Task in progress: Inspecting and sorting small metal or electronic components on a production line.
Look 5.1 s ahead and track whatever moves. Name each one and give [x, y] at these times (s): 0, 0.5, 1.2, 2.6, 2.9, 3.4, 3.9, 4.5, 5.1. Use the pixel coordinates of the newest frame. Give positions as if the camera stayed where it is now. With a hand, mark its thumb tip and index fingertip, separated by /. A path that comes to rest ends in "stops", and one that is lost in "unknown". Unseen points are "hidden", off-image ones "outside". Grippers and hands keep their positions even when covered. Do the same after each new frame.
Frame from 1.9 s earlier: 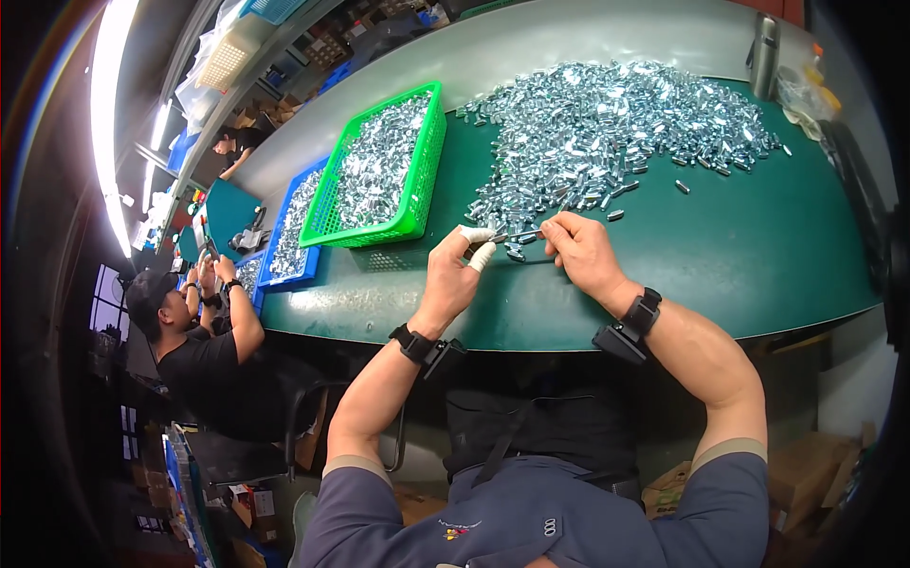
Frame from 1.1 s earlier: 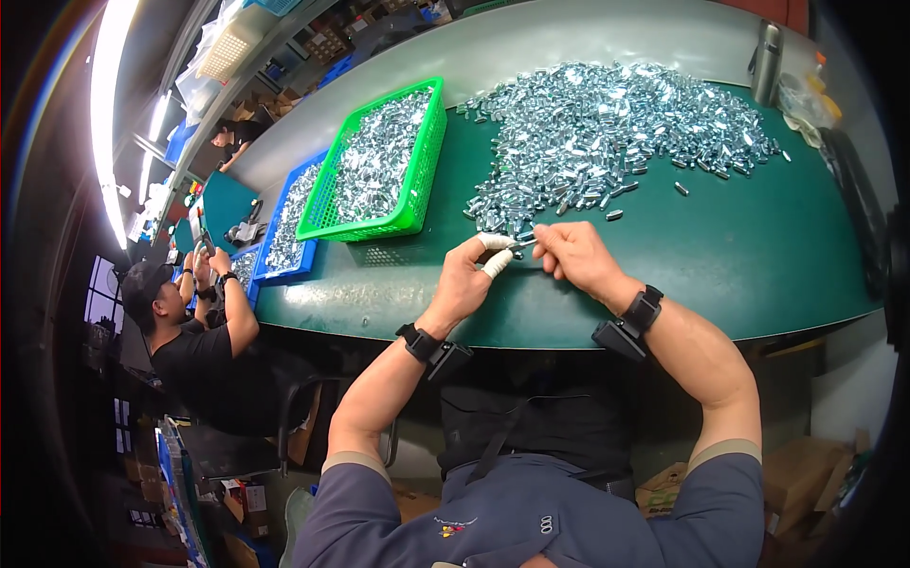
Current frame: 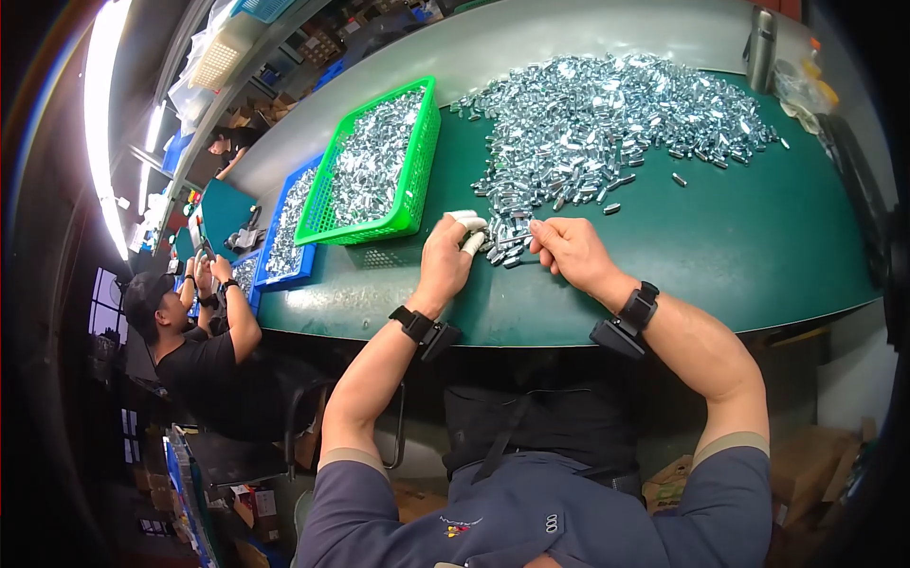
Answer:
thin metal gauge rod: [518, 237] [514, 233] [522, 238] [510, 239] [506, 241] [519, 246] [524, 220] [510, 240] [507, 256]
small silver metal sleeve: [483, 233] [491, 233] [510, 242] hidden hidden hidden hidden hidden hidden
small silver metal sleeve: hidden hidden hidden [477, 224] [482, 233] [513, 250] hidden hidden hidden
small silver metal sleeve: hidden hidden hidden hidden hidden hidden hidden [469, 256] [489, 254]
left hand: [482, 234]/[483, 220] [484, 233]/[486, 221] [496, 240]/[495, 232] [468, 229]/[482, 213] [476, 232]/[475, 215] [505, 248]/[501, 239] [408, 201]/[405, 187] [466, 261]/[465, 248] [482, 250]/[483, 241]
right hand: [531, 222]/[537, 253] [531, 223]/[533, 250] [529, 225]/[532, 257] [526, 228]/[532, 259] [524, 232]/[529, 260] [526, 229]/[530, 261] [544, 204]/[539, 240] [527, 225]/[530, 258] [518, 242]/[525, 270]

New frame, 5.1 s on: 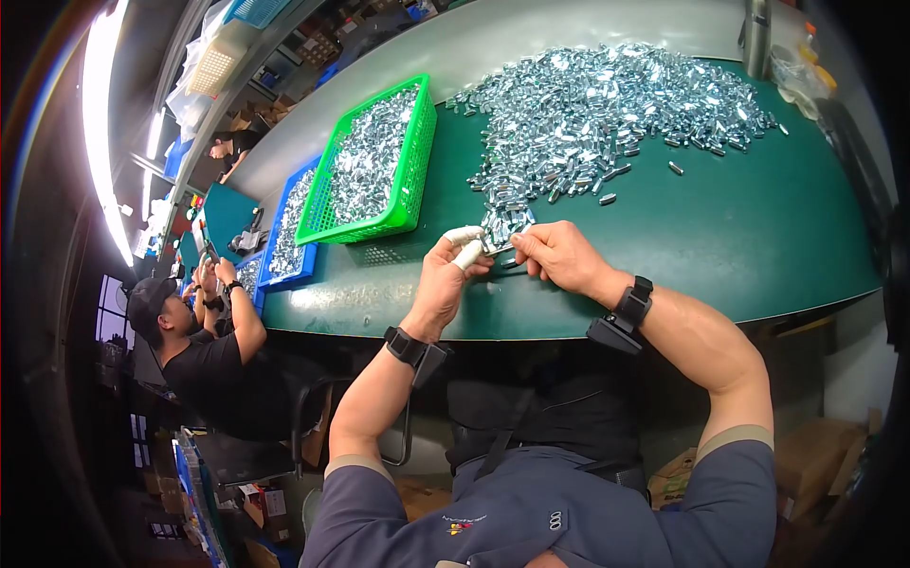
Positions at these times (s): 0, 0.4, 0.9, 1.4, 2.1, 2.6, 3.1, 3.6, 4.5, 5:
thin metal gauge rod: [502, 250] [512, 242] [505, 240] [509, 234] [511, 242] [499, 240] [512, 215] [506, 239] stops
small silver metal sleeve: hidden hidden hidden [467, 235] [504, 246] [476, 245] hidden hidden hidden hidden
small silver metal sleeve: [510, 263] [510, 263] [510, 263] [510, 263] [510, 263] [510, 263] [509, 263] [492, 249] [477, 243] hidden
left hand: [477, 245]/[479, 236] [487, 251]/[484, 243] [476, 245]/[470, 238] [463, 240]/[467, 223] [498, 255]/[495, 242] [471, 248]/[468, 236] [502, 266]/[503, 254] [487, 253]/[484, 243] [472, 247]/[470, 236] [481, 248]/[477, 233]
right hand: [512, 235]/[521, 263] [516, 225]/[524, 258] [519, 217]/[526, 255] [525, 212]/[529, 249] [515, 231]/[526, 262] [517, 221]/[524, 255] [531, 202]/[532, 237] [521, 225]/[528, 253] [517, 221]/[525, 255] [522, 216]/[528, 251]

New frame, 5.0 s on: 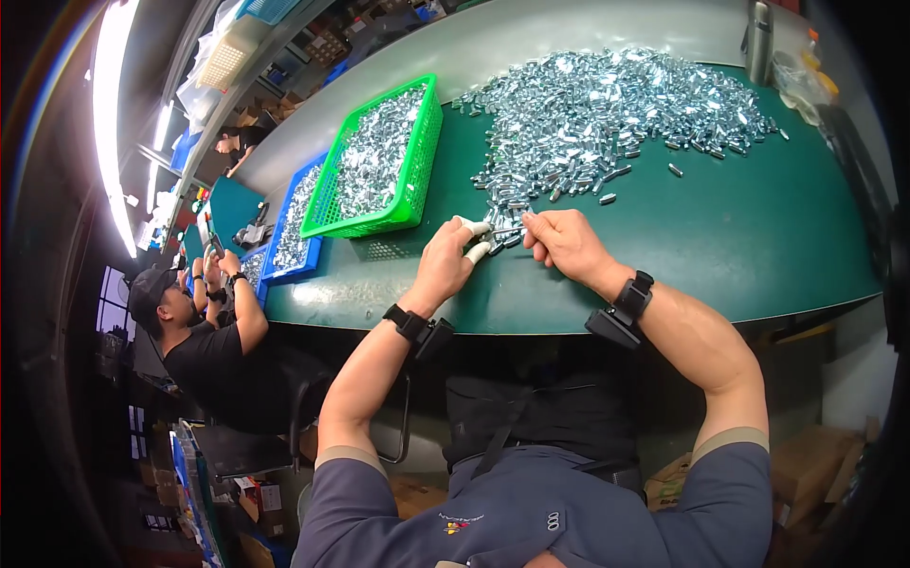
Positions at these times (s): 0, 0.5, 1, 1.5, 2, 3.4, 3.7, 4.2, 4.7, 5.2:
thin metal gauge rod: [509, 230] [507, 240] [503, 252] [508, 256] [507, 216] [509, 251] [512, 212] [507, 226] [506, 230] [516, 237]
small silver metal sleeve: [486, 237] [478, 259] [486, 258] [502, 259] hidden hidden hidden hidden hidden hidden
small silver metal sleeve: hidden [465, 232] [465, 232] [465, 232] [465, 232] [504, 254] hidden hidden hidden hidden
small silver metal sleeve: hidden hidden hidden hidden hidden hidden hidden [481, 215] [488, 233] [512, 238]
left hand: [484, 244]/[480, 229] [473, 263]/[473, 248] [483, 268]/[481, 258] [498, 267]/[497, 258] [402, 206]/[399, 195] [498, 262]/[497, 251] [410, 209]/[409, 195] [476, 225]/[478, 209] [481, 233]/[480, 225] [503, 242]/[500, 233]
right hand: [525, 213]/[530, 247] [518, 225]/[528, 257] [514, 241]/[526, 263] [509, 249]/[525, 274] [524, 212]/[529, 244] [509, 240]/[524, 270] [531, 201]/[531, 236] [523, 210]/[527, 244] [520, 219]/[525, 248] [517, 224]/[527, 263]

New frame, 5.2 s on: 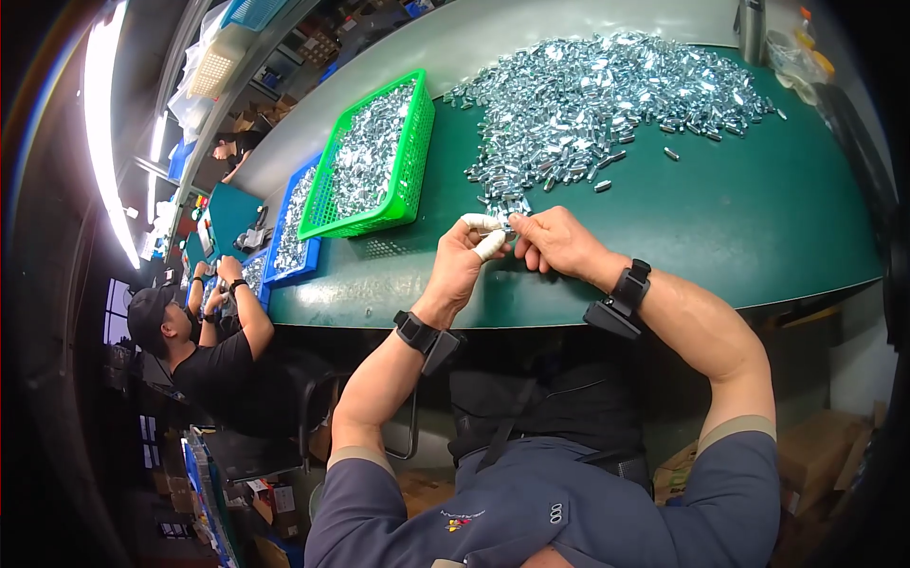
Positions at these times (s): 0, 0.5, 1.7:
thin metal gauge rod: [510, 230] [507, 203] [509, 240]
left hand: [497, 236]/[495, 227] [421, 204]/[414, 188] [497, 253]/[493, 243]
right hand: [510, 217]/[522, 255] [527, 188]/[527, 228] [506, 225]/[522, 260]

